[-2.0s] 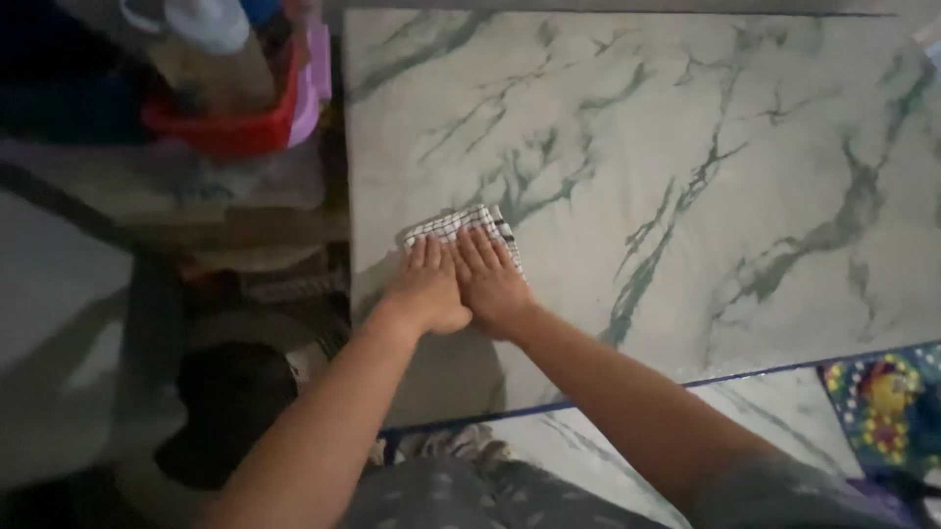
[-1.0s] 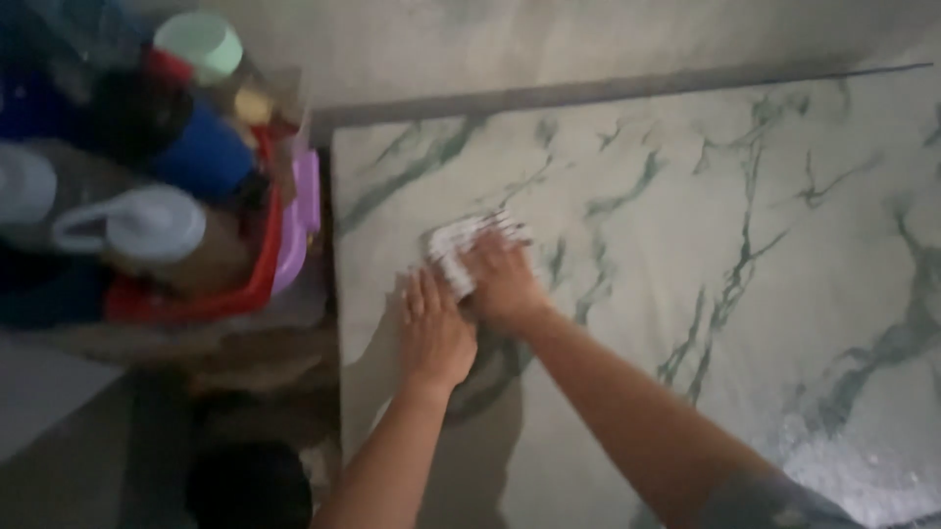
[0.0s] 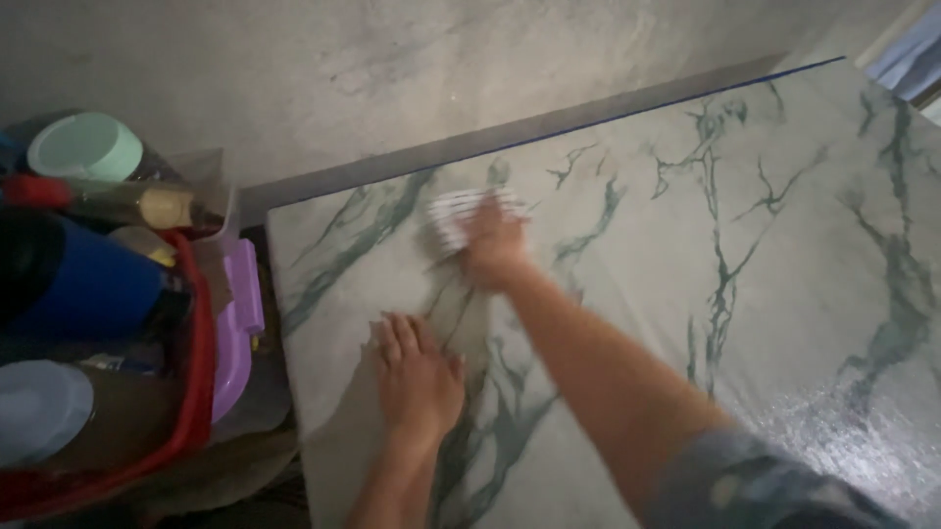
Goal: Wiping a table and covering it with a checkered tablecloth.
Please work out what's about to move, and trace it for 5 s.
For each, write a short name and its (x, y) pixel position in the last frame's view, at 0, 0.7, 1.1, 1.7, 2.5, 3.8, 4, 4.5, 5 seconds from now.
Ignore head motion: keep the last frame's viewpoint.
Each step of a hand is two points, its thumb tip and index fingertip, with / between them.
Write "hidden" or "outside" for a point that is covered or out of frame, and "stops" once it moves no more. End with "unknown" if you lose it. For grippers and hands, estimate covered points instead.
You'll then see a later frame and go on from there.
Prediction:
white checkered rag: (476, 220) (635, 265) (770, 248) (758, 216) (777, 203) (777, 283) (811, 287) outside (908, 281)
left hand: (458, 357)/(409, 316) (584, 337)/(558, 291) (702, 342)/(667, 298) (739, 275)/(703, 236) (782, 240)/(769, 199) (762, 321)/(728, 287) (809, 333)/(784, 290) (918, 323)/(903, 277) (915, 300)/(882, 266)
right hand: (463, 253)/(461, 214) (616, 303)/(614, 255) (730, 274)/(744, 232) (736, 247)/(726, 209) (769, 246)/(756, 208) (776, 343)/(763, 288) (799, 336)/(789, 288) outside (877, 338)/(882, 287)

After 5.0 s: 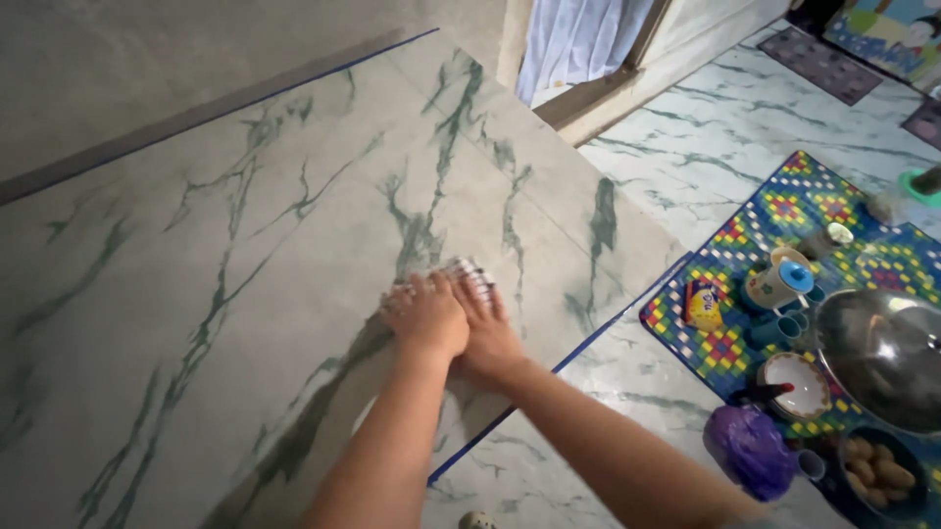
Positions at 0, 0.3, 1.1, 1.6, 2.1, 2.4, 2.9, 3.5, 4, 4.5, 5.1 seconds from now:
white checkered rag: (457, 282) (555, 253) (216, 457) (53, 528) outside outside (250, 499) (499, 303) (589, 266) (653, 252) (249, 298)
left hand: (453, 305)/(433, 271) (450, 334)/(439, 292) (252, 451)/(231, 418) outside outside outside (316, 505)/(286, 453) (535, 359)/(505, 316) (574, 359)/(552, 307) (557, 361)/(537, 308) (243, 309)/(266, 293)
right hand: (442, 350)/(437, 293) (533, 291)/(534, 247) (238, 507)/(219, 445) outside/(31, 520) outside outside outside/(238, 508) (483, 358)/(481, 309) (563, 299)/(565, 260) (624, 276)/(633, 242) (298, 337)/(260, 295)

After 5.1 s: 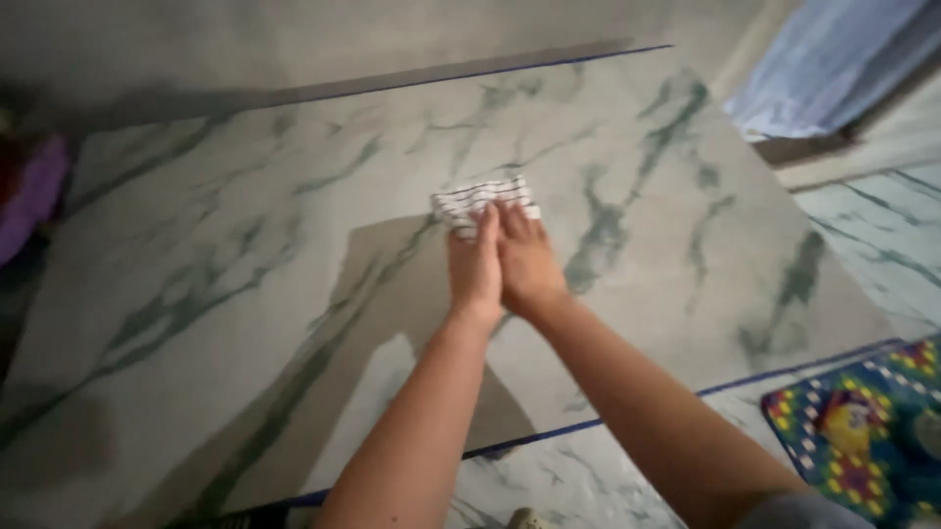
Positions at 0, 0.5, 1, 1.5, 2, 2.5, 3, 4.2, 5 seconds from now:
white checkered rag: (485, 204) (153, 247) outside outside outside outside outside hidden hidden
left hand: (490, 207)/(491, 207) (138, 255)/(157, 247) outside outside outside outside outside outside outside
right hand: (493, 253)/(480, 209) (176, 315)/(143, 235) outside outside outside outside outside outside outside

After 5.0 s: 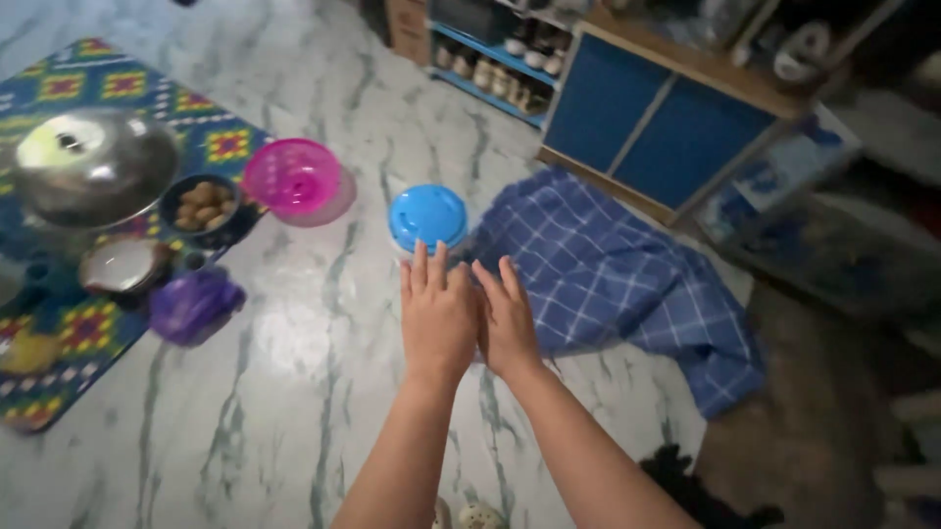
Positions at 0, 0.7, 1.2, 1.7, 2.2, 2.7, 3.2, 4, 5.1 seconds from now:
blue checkered tablecloth: (610, 279) (610, 279) (610, 279) (667, 255) (663, 258) (677, 295) (424, 137) (182, 379) hidden
left hand: (470, 289)/(462, 265) (520, 346)/(514, 339) (504, 361)/(504, 344) (516, 353)/(512, 339) (601, 324)/(600, 321) (623, 226)/(625, 212) (504, 162)/(496, 146) (65, 323)/(28, 321) outside
right hand: (477, 294)/(478, 265) (534, 348)/(534, 330) (529, 364)/(521, 351) (530, 369)/(526, 359) (575, 336)/(603, 319) (611, 273)/(619, 270) (497, 70)/(494, 62) outside unknown

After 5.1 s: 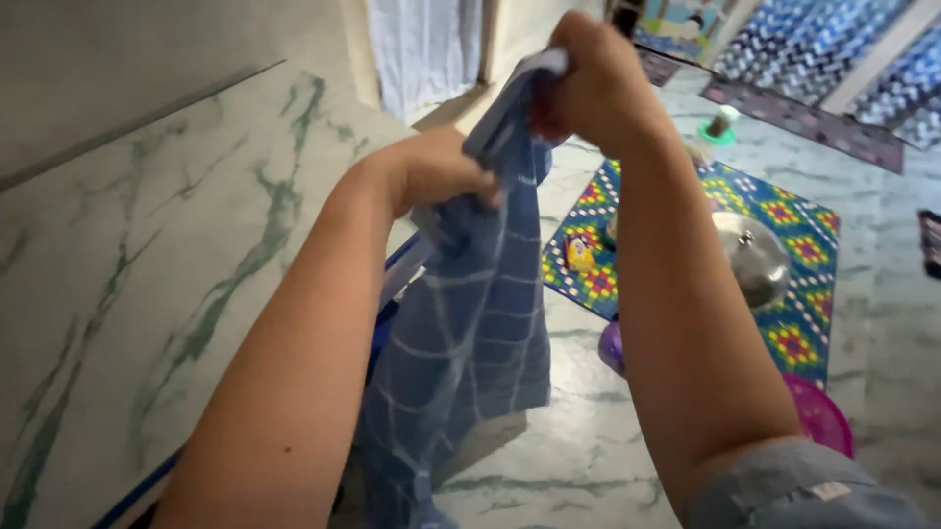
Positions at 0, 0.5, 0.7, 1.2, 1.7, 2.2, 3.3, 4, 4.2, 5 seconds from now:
blue checkered tablecloth: (463, 301) (200, 377) outside outside hidden hidden outside outside (7, 248) (70, 231)
left hand: (491, 187)/(489, 180) (237, 274)/(200, 256) (111, 316)/(55, 306) outside outside outside outside (118, 287)/(57, 278) (118, 303)/(69, 301) (127, 215)/(103, 170)
right hand: (541, 92)/(541, 65) (469, 22)/outside (436, 5)/outside outside outside (195, 27)/outside outside (169, 131)/(149, 85) (251, 114)/(267, 71) (200, 195)/(200, 202)

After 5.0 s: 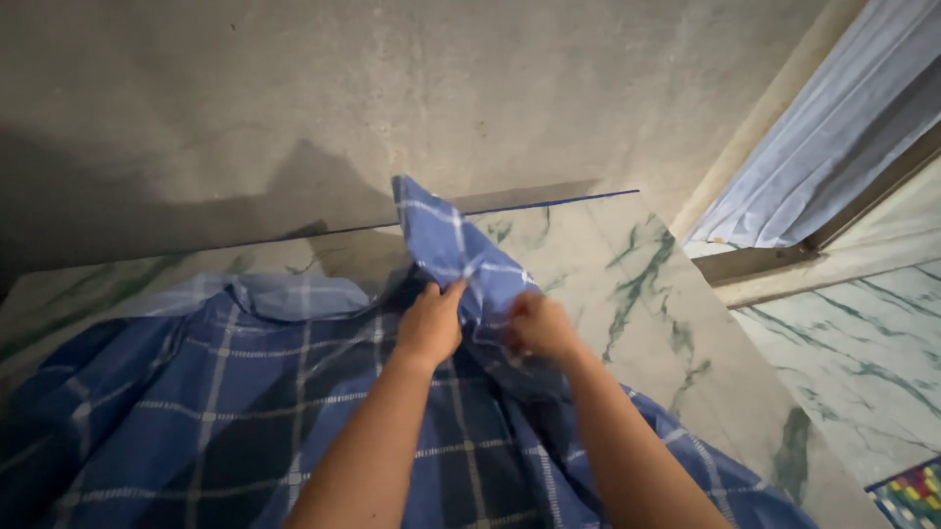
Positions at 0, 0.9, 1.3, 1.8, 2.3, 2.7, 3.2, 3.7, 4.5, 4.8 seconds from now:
blue checkered tablecloth: (441, 426) (512, 373) (517, 423) (546, 396) (546, 359) (532, 340) (532, 336) (531, 318) (523, 304) (522, 301)
left hand: (452, 319)/(457, 272) (514, 307)/(511, 258) (511, 366)/(513, 317) (531, 369)/(511, 322) (528, 331)/(505, 291) (513, 303)/(480, 271) (459, 266)/(454, 259) (451, 228)/(436, 226) (408, 192)/(402, 194) (439, 196)/(419, 194)
right hand: (514, 324)/(508, 325) (768, 222)/(753, 230) (676, 346)/(698, 329) (684, 366)/(716, 350) (697, 319)/(698, 306) (668, 276)/(666, 265) (656, 247)/(653, 238) (640, 203)/(646, 191) (637, 182)/(643, 180) (628, 192)/(634, 182)

